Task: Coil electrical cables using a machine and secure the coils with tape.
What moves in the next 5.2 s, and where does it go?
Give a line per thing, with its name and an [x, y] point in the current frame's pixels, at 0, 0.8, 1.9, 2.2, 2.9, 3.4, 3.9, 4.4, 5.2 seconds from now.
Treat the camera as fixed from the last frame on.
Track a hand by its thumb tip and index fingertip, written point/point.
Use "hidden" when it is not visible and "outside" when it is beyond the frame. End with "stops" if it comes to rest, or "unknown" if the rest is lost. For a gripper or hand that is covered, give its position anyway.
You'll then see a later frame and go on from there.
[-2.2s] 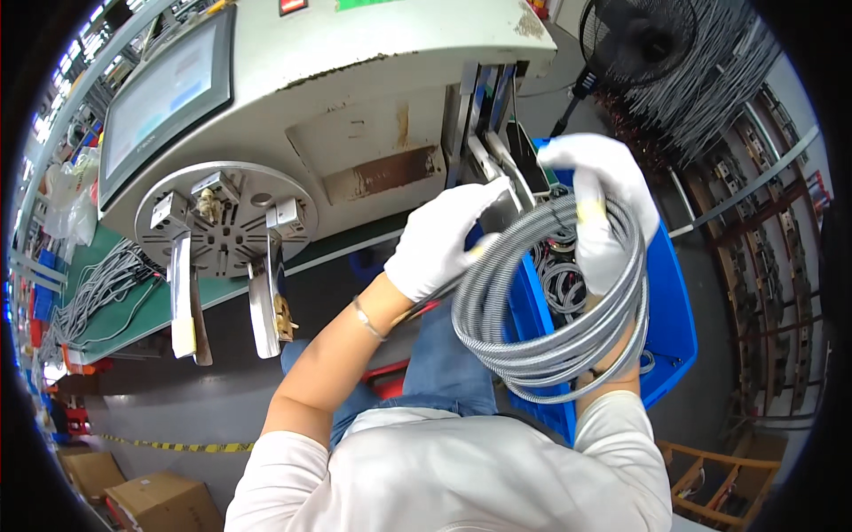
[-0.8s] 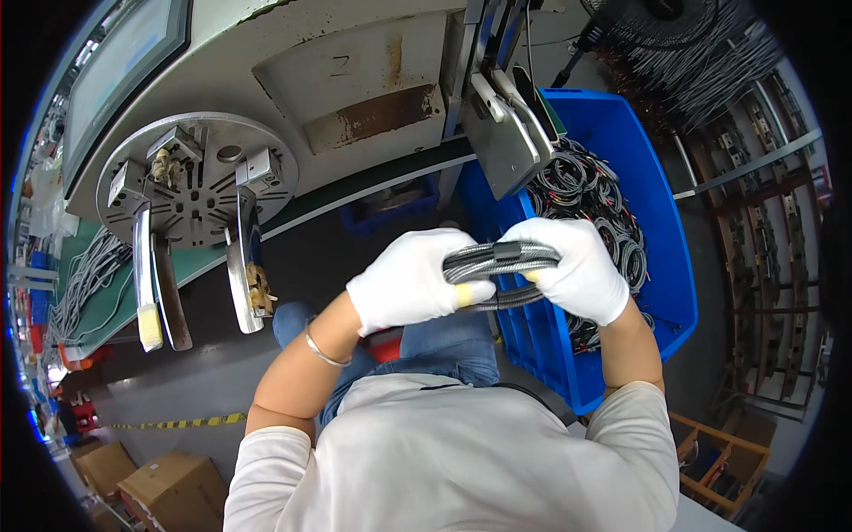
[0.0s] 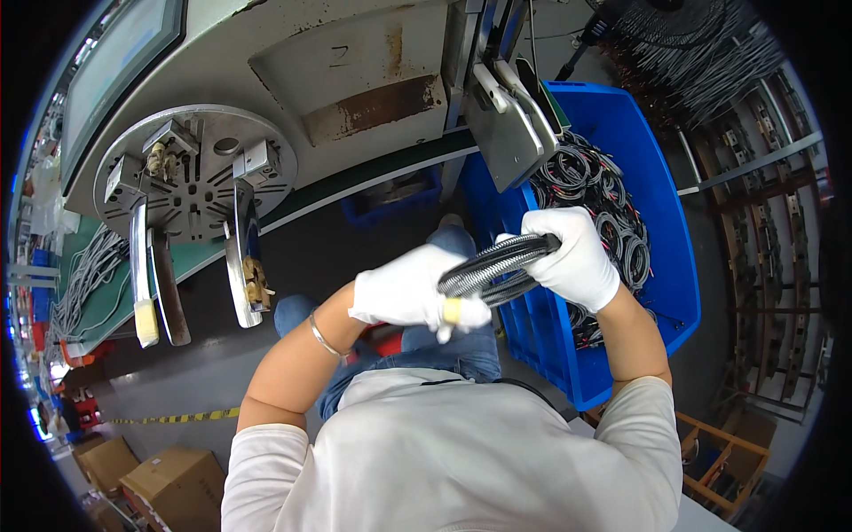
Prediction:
grey braided cable with red plugs: [501, 267] [602, 174] [501, 30] [500, 34] [534, 19] [505, 1] outside [602, 47] [515, 39]
left hand: [496, 311]/[479, 323] [587, 253]/[593, 203] [469, 47]/[472, 58] [468, 49]/[471, 66] [509, 53]/[505, 67] [507, 49]/[507, 65] outside/[519, 20] [573, 85]/[566, 105] [483, 53]/[481, 57]
right hand: [509, 247]/[541, 248] [616, 122]/[613, 108] [525, 26]/[525, 35] [518, 31]/[516, 46] [559, 33]/[552, 57] [537, 121]/[542, 107] [683, 145]/[692, 135] [625, 94]/[586, 93] [525, 34]/[523, 47]

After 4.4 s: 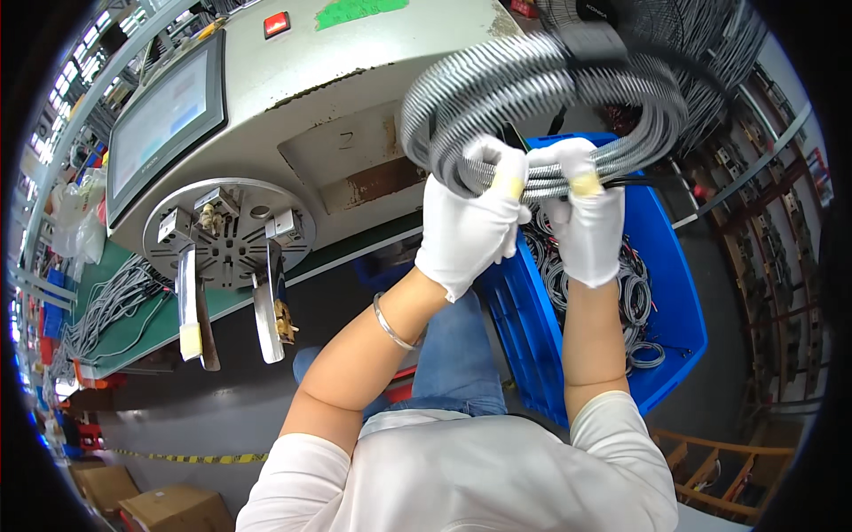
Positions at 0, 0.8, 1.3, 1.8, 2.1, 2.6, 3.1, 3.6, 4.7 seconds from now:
grey braided cable with red plugs: [543, 113] [487, 110] [488, 111] [571, 240] [527, 313] [498, 357] [606, 278] hidden hidden
left hand: [522, 151]/[520, 168] [461, 127]/[460, 130] [458, 130]/[459, 127] [520, 240]/[520, 204] [510, 341]/[496, 330] [497, 345]/[489, 351] [406, 349]/[410, 346] [218, 330]/[216, 327] [33, 208]/[30, 202]
right hand: [564, 151]/[536, 155] [496, 104]/[496, 116] [492, 110]/[494, 123] [552, 222]/[551, 216] [525, 302]/[505, 305] [513, 341]/[510, 356] [630, 279]/[622, 289] [564, 229]/[554, 228] [555, 240]/[544, 239]

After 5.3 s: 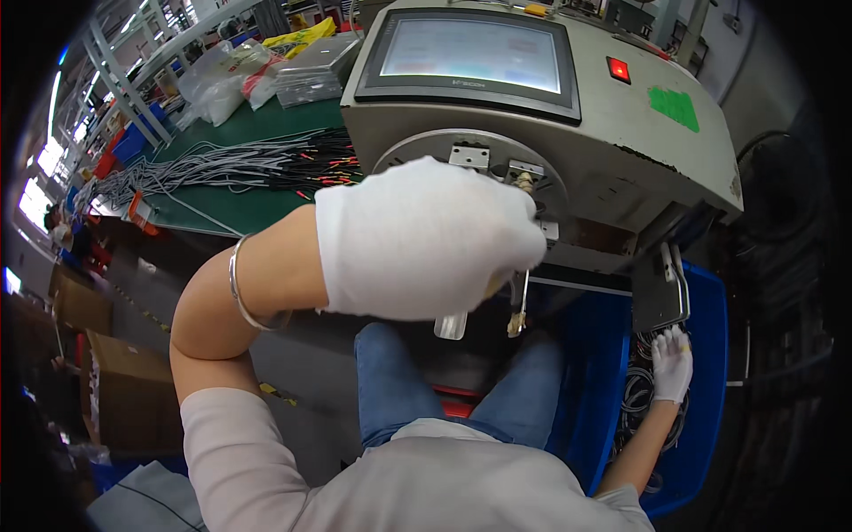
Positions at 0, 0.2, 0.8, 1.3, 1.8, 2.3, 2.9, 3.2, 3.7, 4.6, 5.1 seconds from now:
grey braided cable with red plugs: [220, 222] [236, 234] [420, 192] [374, 221] [373, 228] [428, 224] [464, 239] [466, 248] [460, 260] [450, 292] [474, 403]
left hand: [482, 280]/[500, 271] [491, 219]/[505, 206] [457, 194]/[446, 182] [341, 235]/[338, 232] [340, 250]/[334, 252] [335, 257]/[330, 255] [332, 276]/[329, 273] [334, 280]/[332, 275] [351, 279]/[352, 267] [428, 291]/[388, 238] [461, 386]/[473, 355]
right hand: [684, 333]/[673, 325] [692, 316]/[691, 301] [527, 228]/[538, 215] [529, 217]/[545, 218] [608, 262]/[604, 265] [644, 289]/[635, 295] [652, 288]/[643, 296] [653, 289]/[644, 294] [644, 287]/[635, 291] [491, 307]/[507, 248] [483, 414]/[488, 372]

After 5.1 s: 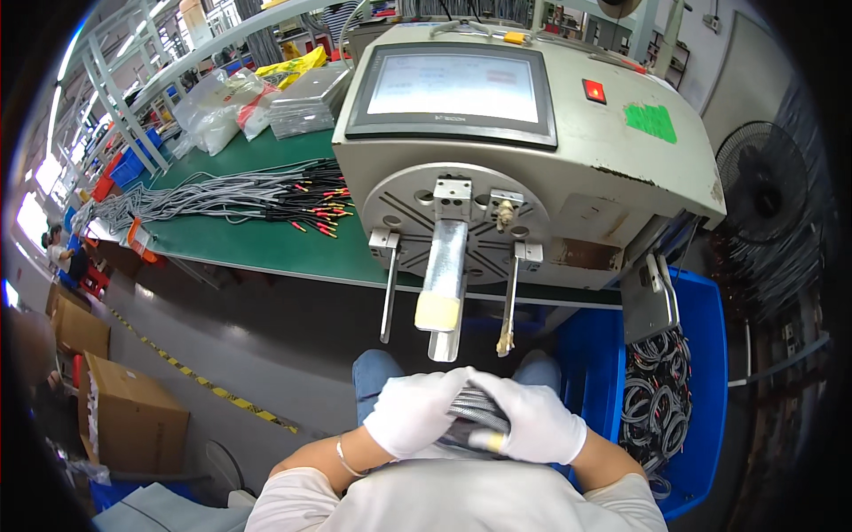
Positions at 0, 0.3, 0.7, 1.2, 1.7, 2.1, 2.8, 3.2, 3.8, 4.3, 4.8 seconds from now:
grey braided cable with red plugs: [473, 416] [527, 404] [562, 396] [599, 406] [648, 426] [687, 382] [663, 258] [651, 304] [632, 378] [615, 388] [607, 389]
left hand: [459, 401]/[470, 371] [517, 425]/[512, 418] [554, 382]/[550, 375] [593, 396]/[587, 396] [653, 400]/[650, 398] [664, 340]/[676, 305] [648, 245]/[647, 235] [634, 276]/[636, 255] [614, 382]/[625, 334] [592, 397]/[589, 382] [591, 419]/[584, 406]
right hand: [481, 425]/[484, 385] [536, 411]/[543, 394] [561, 406]/[569, 399] [609, 402]/[611, 396] [654, 360]/[660, 343] [711, 288]/[697, 295] [657, 251]/[655, 244] [682, 261]/[679, 257] [653, 371]/[656, 351] [626, 396]/[634, 387] [615, 383]/[626, 388]

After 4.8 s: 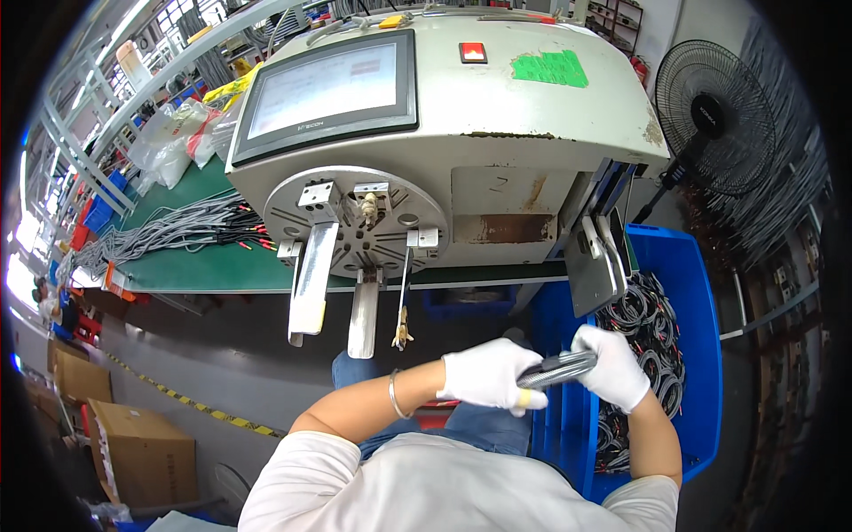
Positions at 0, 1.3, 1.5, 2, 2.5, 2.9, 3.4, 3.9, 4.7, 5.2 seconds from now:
grey braided cable with red plugs: [556, 370] [553, 359] [554, 364] [554, 367] [562, 368] [583, 359] [706, 256] [633, 179] [609, 188] [611, 203]
left hand: [539, 404]/[533, 390] [552, 370]/[544, 361] [550, 367]/[543, 356] [546, 380]/[536, 381] [553, 380]/[537, 377] [574, 386]/[562, 366] [622, 361]/[626, 317] [620, 204]/[610, 214] [584, 197]/[588, 191] [589, 217]/[594, 202]
right hand: [567, 362]/[580, 366] [558, 362]/[570, 349] [552, 369]/[561, 354] [571, 361]/[582, 350] [575, 360]/[584, 349] [586, 338]/[599, 339] [716, 238]/[706, 261] [671, 176]/[651, 198] [622, 186]/[617, 188] [626, 209]/[628, 207]

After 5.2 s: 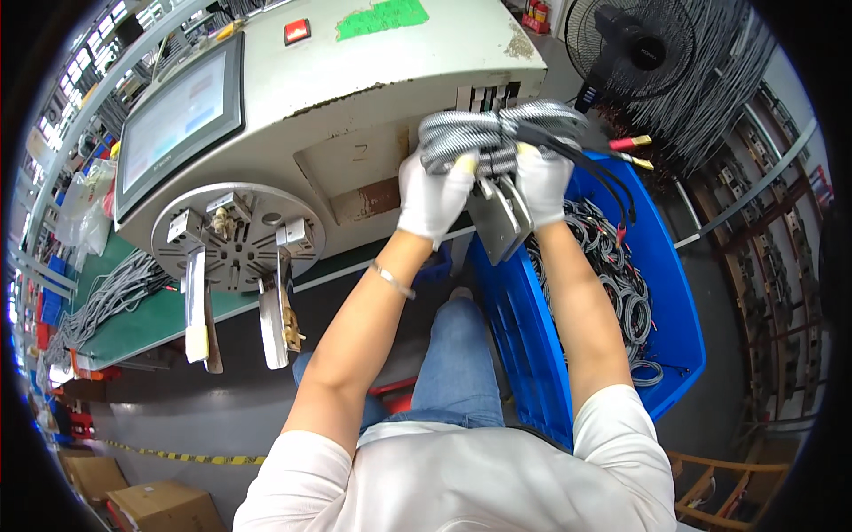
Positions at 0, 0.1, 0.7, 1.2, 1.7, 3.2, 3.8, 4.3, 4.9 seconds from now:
grey braided cable with red plugs: [501, 138] [557, 202] [518, 353] [499, 351] [517, 336] hidden hidden hidden hidden
grey braided cable with red plugs: hidden hidden hidden hidden hidden hidden hidden [137, 271] [54, 310]
left hand: [476, 160]/[476, 143] [508, 197]/[505, 170] [512, 371]/[505, 353] [492, 358]/[491, 340] [505, 347]/[505, 330] [197, 342]/[188, 335] [144, 258]/[139, 248] [142, 258]/[145, 258] [100, 255]/[96, 234]
right hand: [524, 141]/[526, 138] [551, 173]/[554, 167] [528, 358]/[528, 343] [509, 343]/[515, 338] [534, 323]/[543, 325] [568, 286]/[563, 286] [576, 315]/[574, 318] [568, 326]/[570, 326] [543, 257]/[538, 257]

